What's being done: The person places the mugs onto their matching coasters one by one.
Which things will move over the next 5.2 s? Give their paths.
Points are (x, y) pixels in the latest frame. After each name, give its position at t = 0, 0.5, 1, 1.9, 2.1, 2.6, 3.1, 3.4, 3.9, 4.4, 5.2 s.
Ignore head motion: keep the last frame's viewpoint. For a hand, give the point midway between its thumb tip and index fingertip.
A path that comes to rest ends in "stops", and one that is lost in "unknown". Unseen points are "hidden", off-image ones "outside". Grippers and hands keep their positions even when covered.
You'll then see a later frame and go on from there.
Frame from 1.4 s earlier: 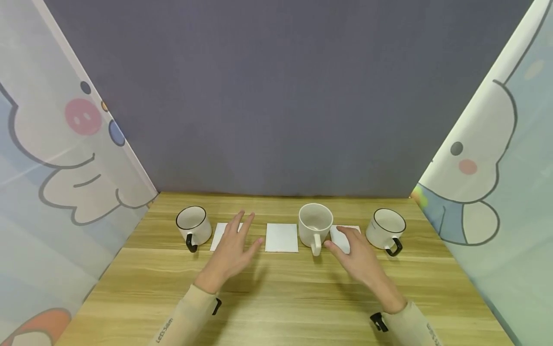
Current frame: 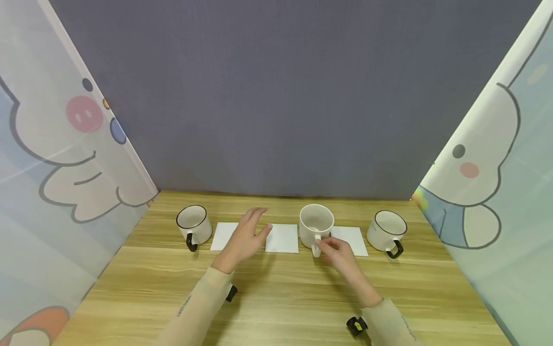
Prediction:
left hand: (268, 219) (271, 224) (272, 228) (271, 243) (270, 245) stops

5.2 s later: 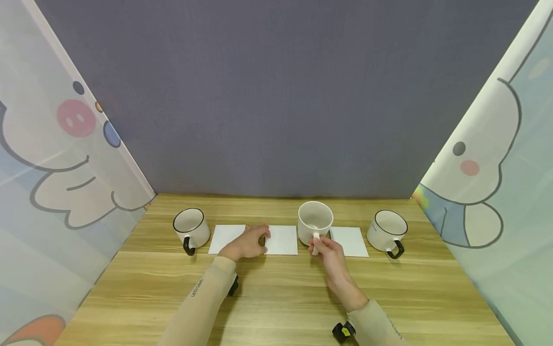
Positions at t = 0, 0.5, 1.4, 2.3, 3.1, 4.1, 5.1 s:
plain white mug: (315, 223) (315, 221) (313, 218) (307, 216) (302, 215) (293, 215) (286, 217)
right hand: (312, 245) (312, 243) (308, 241) (302, 238) (296, 236) (286, 234) (279, 237)

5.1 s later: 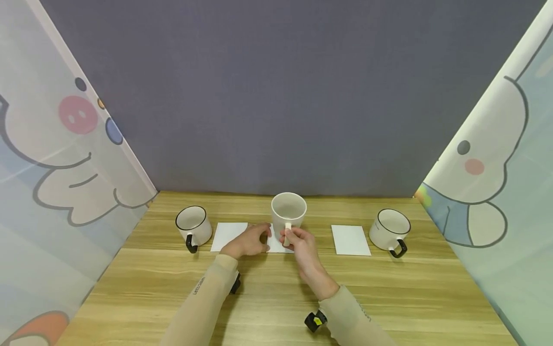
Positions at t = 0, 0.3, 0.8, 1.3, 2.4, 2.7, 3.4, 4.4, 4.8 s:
right hand: (282, 236) (281, 238) (280, 240) (278, 243) (278, 245) (278, 244) (291, 239) (317, 226) (329, 224)

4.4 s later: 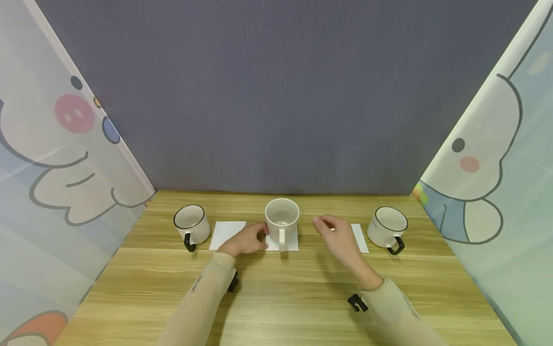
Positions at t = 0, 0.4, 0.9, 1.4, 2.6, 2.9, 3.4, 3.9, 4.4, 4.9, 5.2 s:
right hand: (315, 224) (327, 222) (342, 219) (362, 215) (401, 219) (406, 222) (410, 230) (409, 239) (400, 243) stops

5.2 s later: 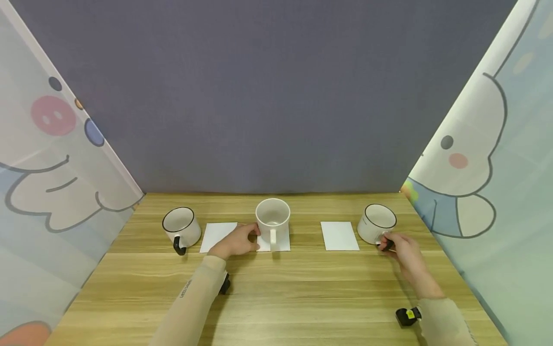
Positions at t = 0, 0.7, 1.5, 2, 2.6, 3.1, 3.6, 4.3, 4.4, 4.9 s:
left hand: (257, 246) (252, 244) (248, 225) (265, 214) (303, 215) (320, 216) (330, 223) (332, 234) (331, 237) (327, 245)

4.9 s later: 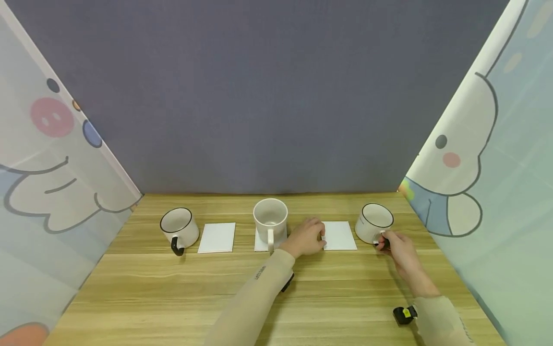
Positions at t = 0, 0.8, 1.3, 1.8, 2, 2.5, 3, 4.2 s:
white mug with black rim and handle: (374, 224) (374, 224) (374, 223) (372, 222) (372, 222) (373, 218) (367, 216) (353, 218)
right hand: (385, 239) (386, 239) (384, 237) (382, 235) (381, 235) (382, 233) (377, 232) (360, 234)

